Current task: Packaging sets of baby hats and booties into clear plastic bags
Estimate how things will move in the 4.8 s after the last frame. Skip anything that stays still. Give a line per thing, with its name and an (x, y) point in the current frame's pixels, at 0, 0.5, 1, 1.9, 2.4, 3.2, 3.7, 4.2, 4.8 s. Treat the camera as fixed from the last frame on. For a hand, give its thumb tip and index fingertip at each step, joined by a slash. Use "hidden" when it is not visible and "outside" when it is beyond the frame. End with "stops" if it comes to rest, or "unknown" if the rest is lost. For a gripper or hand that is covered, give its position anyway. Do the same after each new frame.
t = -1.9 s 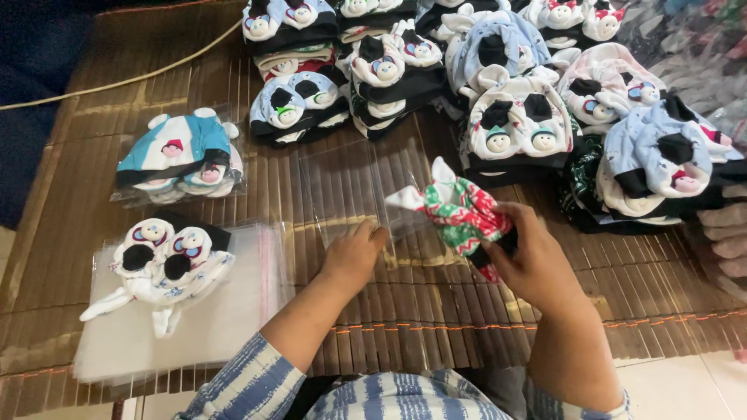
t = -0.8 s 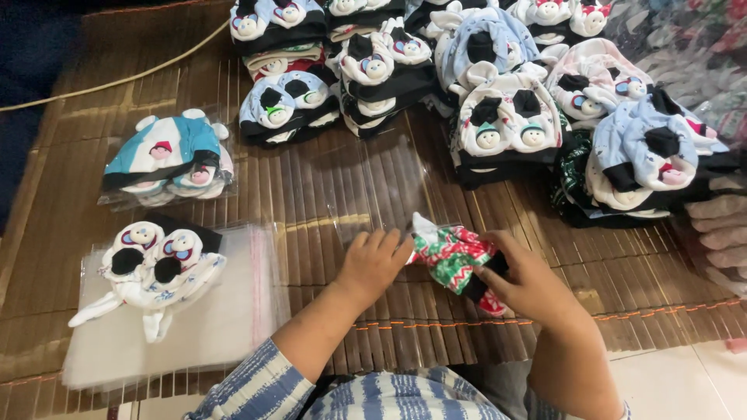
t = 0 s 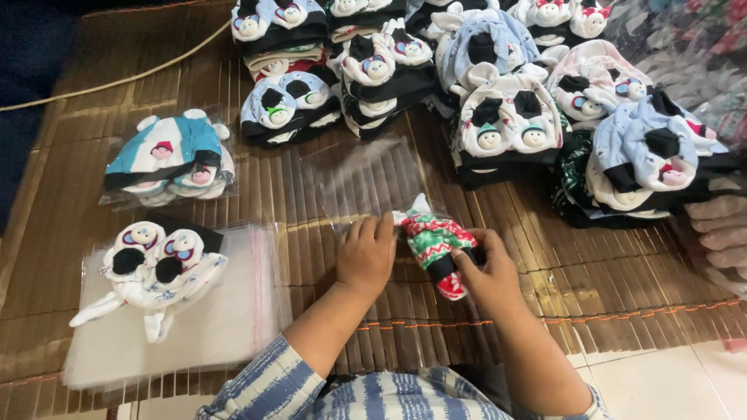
red, green and white baby hat and booties set: (435, 244) (426, 240) (419, 227) (406, 222) (401, 206) (394, 205) (397, 197) (390, 193) (390, 193)
clear plastic bag: (368, 190) (373, 192) (393, 200) (401, 206) (397, 202) (396, 210) stops
left hand: (395, 234)/(389, 214) (389, 226)/(389, 219) (415, 235)/(410, 205) (416, 242)/(415, 217) (435, 247)/(435, 218) (441, 263)/(441, 231) (405, 278)/(413, 246) (408, 279)/(422, 247) (382, 248)/(358, 220)
right hand: (453, 255)/(465, 235) (436, 264)/(445, 239) (428, 259)/(453, 230) (422, 282)/(429, 236) (429, 247)/(430, 227) (406, 257)/(388, 234) (397, 257)/(390, 228) (387, 244)/(377, 215) (441, 298)/(447, 295)

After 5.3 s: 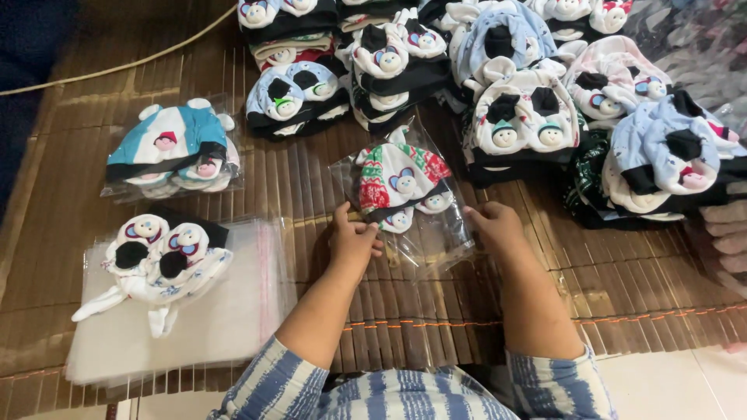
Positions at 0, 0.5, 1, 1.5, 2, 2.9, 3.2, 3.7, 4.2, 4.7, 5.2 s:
red, green and white baby hat and booties set: (402, 184) (389, 216) (384, 217) (384, 217) (384, 217) (384, 217) (384, 217) (384, 217) (384, 217) (384, 217) (389, 222)
clear plastic bag: (405, 198) (390, 230) (385, 238) (385, 238) (385, 238) (385, 238) (385, 238) (385, 238) (385, 238) (385, 238) (392, 243)
left hand: (372, 228)/(348, 208) (342, 249)/(334, 219) (379, 206)/(372, 169) (375, 212)/(370, 171) (377, 214)/(370, 175) (313, 182)/(315, 162) (389, 216)/(371, 179) (394, 229)/(375, 189) (397, 236)/(374, 190) (395, 234)/(374, 193) (365, 220)/(349, 191)
right hand: (464, 214)/(473, 217) (455, 267)/(460, 266) (384, 197)/(381, 166) (379, 201)/(377, 170) (381, 202)/(378, 173) (409, 183)/(413, 152) (385, 219)/(383, 181) (387, 226)/(385, 193) (386, 227)/(385, 191) (389, 228)/(384, 198) (424, 216)/(427, 185)

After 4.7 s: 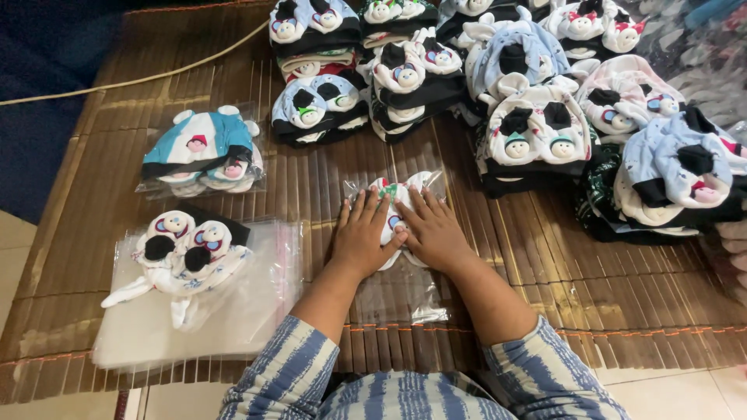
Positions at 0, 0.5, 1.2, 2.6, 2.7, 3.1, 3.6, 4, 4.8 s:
clear plastic bag: (399, 244) (403, 245) (407, 247) (405, 244) (405, 244) (403, 239) (402, 219) (400, 225) (404, 233)
left hand: (406, 237)/(387, 197) (377, 222)/(363, 193) (349, 266)/(340, 241) (348, 262)/(349, 260) (348, 263)/(349, 261) (347, 261)/(348, 257) (339, 250)/(341, 247) (347, 264)/(347, 265) (354, 270)/(348, 260)
right hand: (400, 232)/(396, 203) (435, 220)/(439, 191) (468, 264)/(467, 249) (466, 259)/(466, 258) (466, 259)/(466, 257) (464, 255)/(465, 252) (471, 245)/(471, 242) (464, 260)/(465, 255) (463, 271)/(467, 268)

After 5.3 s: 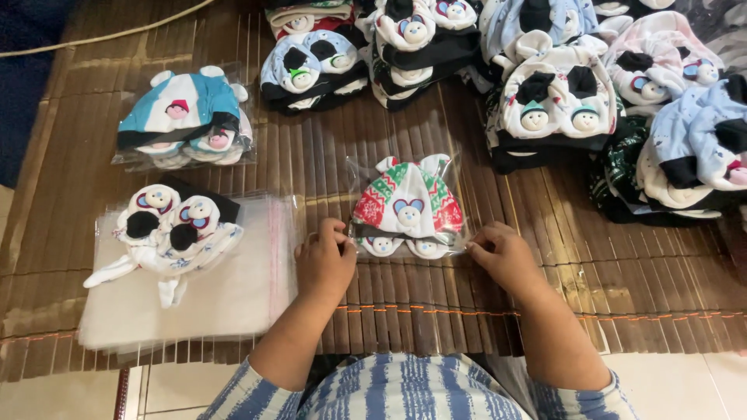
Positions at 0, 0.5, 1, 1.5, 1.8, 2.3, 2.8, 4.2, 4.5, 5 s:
left hand: (348, 246)/(342, 230) (390, 193)/(377, 162) (401, 183)/(396, 149) (397, 184)/(396, 151) (397, 187)/(396, 153) (395, 188)/(394, 156) (399, 188)/(395, 153) (418, 185)/(400, 156) (416, 185)/(400, 158) (405, 172)/(391, 151)
right hand: (468, 248)/(473, 247) (421, 187)/(429, 159) (408, 184)/(405, 153) (405, 183)/(402, 153) (404, 185)/(403, 158) (405, 188)/(403, 160) (408, 187)/(410, 154) (409, 185)/(409, 161) (409, 184)/(409, 162) (416, 180)/(423, 149)

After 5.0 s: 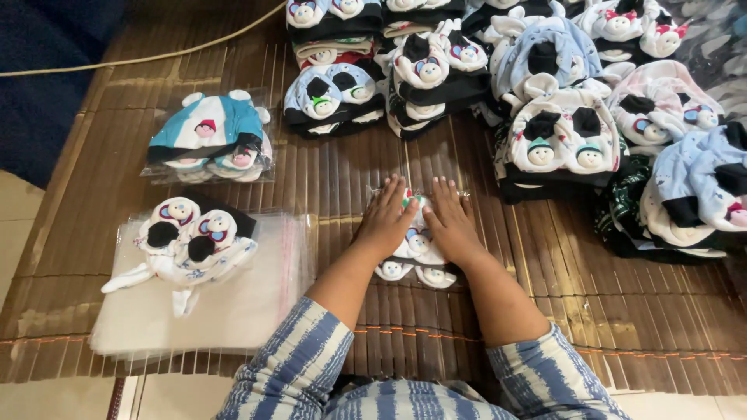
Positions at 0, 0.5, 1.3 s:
left hand: (415, 202)/(403, 180) (357, 183)/(361, 164) (368, 209)/(368, 190)
right hand: (426, 210)/(434, 181) (451, 199)/(451, 172) (403, 304)/(391, 242)

